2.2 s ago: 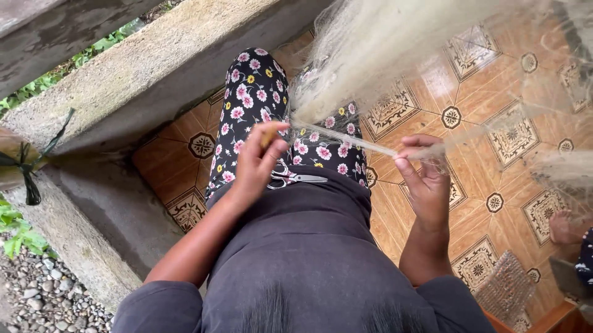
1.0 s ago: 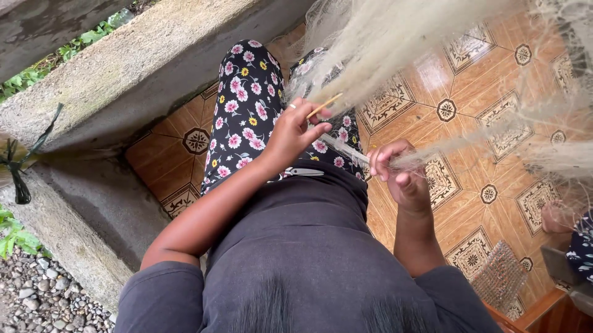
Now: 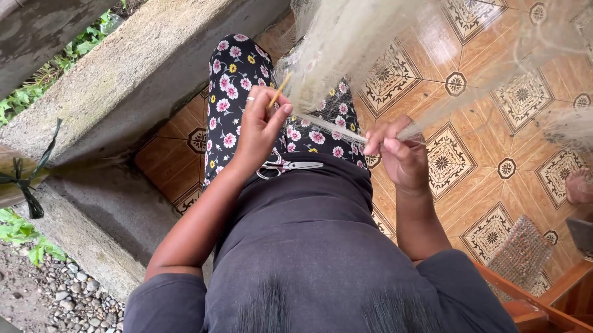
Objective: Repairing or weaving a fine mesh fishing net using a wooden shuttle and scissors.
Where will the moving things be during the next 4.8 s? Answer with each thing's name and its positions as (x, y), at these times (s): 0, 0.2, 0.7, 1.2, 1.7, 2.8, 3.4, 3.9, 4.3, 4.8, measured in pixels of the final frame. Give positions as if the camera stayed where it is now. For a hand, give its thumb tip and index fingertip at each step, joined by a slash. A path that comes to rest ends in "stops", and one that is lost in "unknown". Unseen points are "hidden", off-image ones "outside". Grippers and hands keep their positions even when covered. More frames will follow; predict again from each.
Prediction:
yellow wooden netting shuttle: (279, 91) (281, 100) (345, 130) (305, 106) (283, 101) (247, 99) (329, 169) (352, 187) (331, 175) (301, 113)
white fine mesh fishing net: (338, 56) (339, 55) (338, 56) (341, 54) (338, 50) (340, 50) (336, 53) (341, 51) (342, 50) (362, 50)
left hand: (290, 104)/(287, 104) (302, 109)/(297, 102) (343, 135)/(351, 109) (309, 112)/(305, 113) (288, 101)/(293, 107) (258, 99)/(271, 107) (326, 163)/(341, 152) (343, 178)/(366, 163) (331, 167)/(350, 158) (308, 122)/(311, 109)
right hand: (388, 142)/(389, 146) (390, 148)/(391, 151) (387, 149)/(386, 151) (393, 140)/(391, 145) (394, 133)/(392, 140) (412, 129)/(405, 134) (393, 151)/(388, 134) (385, 181)/(363, 128) (389, 155)/(385, 158) (383, 199)/(359, 191)

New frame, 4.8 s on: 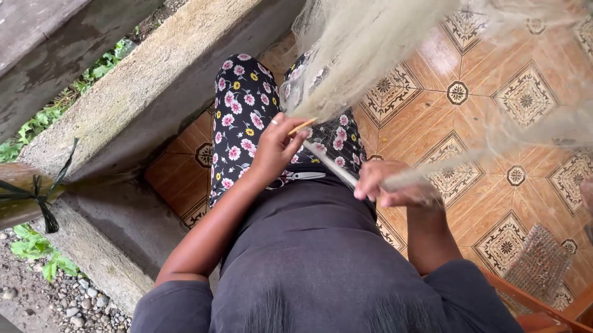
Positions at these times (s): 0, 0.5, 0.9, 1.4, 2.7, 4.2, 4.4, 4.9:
yellow wooden netting shuttle: (302, 126) (270, 116) (262, 115) (276, 129) (314, 165) (283, 123) (274, 125) (251, 103)
white fine mesh fishing net: (357, 65) (331, 72) (335, 70) (340, 59) (326, 72) (350, 77) (340, 77) (317, 63)
left hand: (309, 134)/(312, 121) (278, 123)/(277, 123) (273, 123)/(274, 126) (289, 138)/(289, 135) (307, 167)/(324, 147) (290, 129)/(287, 129) (289, 139)/(278, 136) (271, 111)/(263, 113)
right hand: (383, 206)/(359, 199) (408, 163)/(399, 140) (408, 145)/(406, 121) (406, 146)/(399, 128) (382, 156)/(383, 155) (408, 171)/(405, 192) (419, 153)/(412, 174) (414, 136)/(408, 149)

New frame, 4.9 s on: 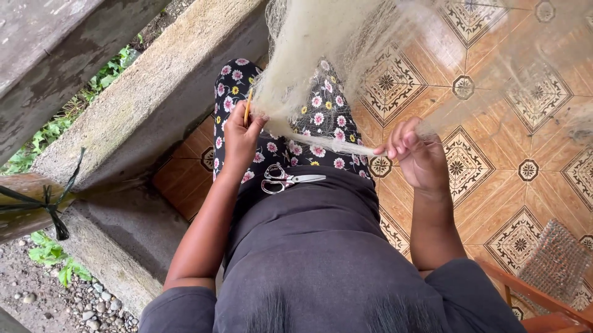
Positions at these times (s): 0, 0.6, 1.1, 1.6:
yellow wooden netting shuttle: (247, 107) (253, 101) (348, 164) (345, 177)
white fine mesh fishing net: (310, 65) (333, 65) (405, 83) (403, 111)
left hand: (268, 114)/(260, 117) (262, 98)/(267, 76) (331, 157)/(357, 136) (331, 165)/(357, 149)
right hand: (410, 134)/(405, 148) (392, 136)/(388, 136) (360, 150)/(380, 121) (405, 137)/(389, 132)

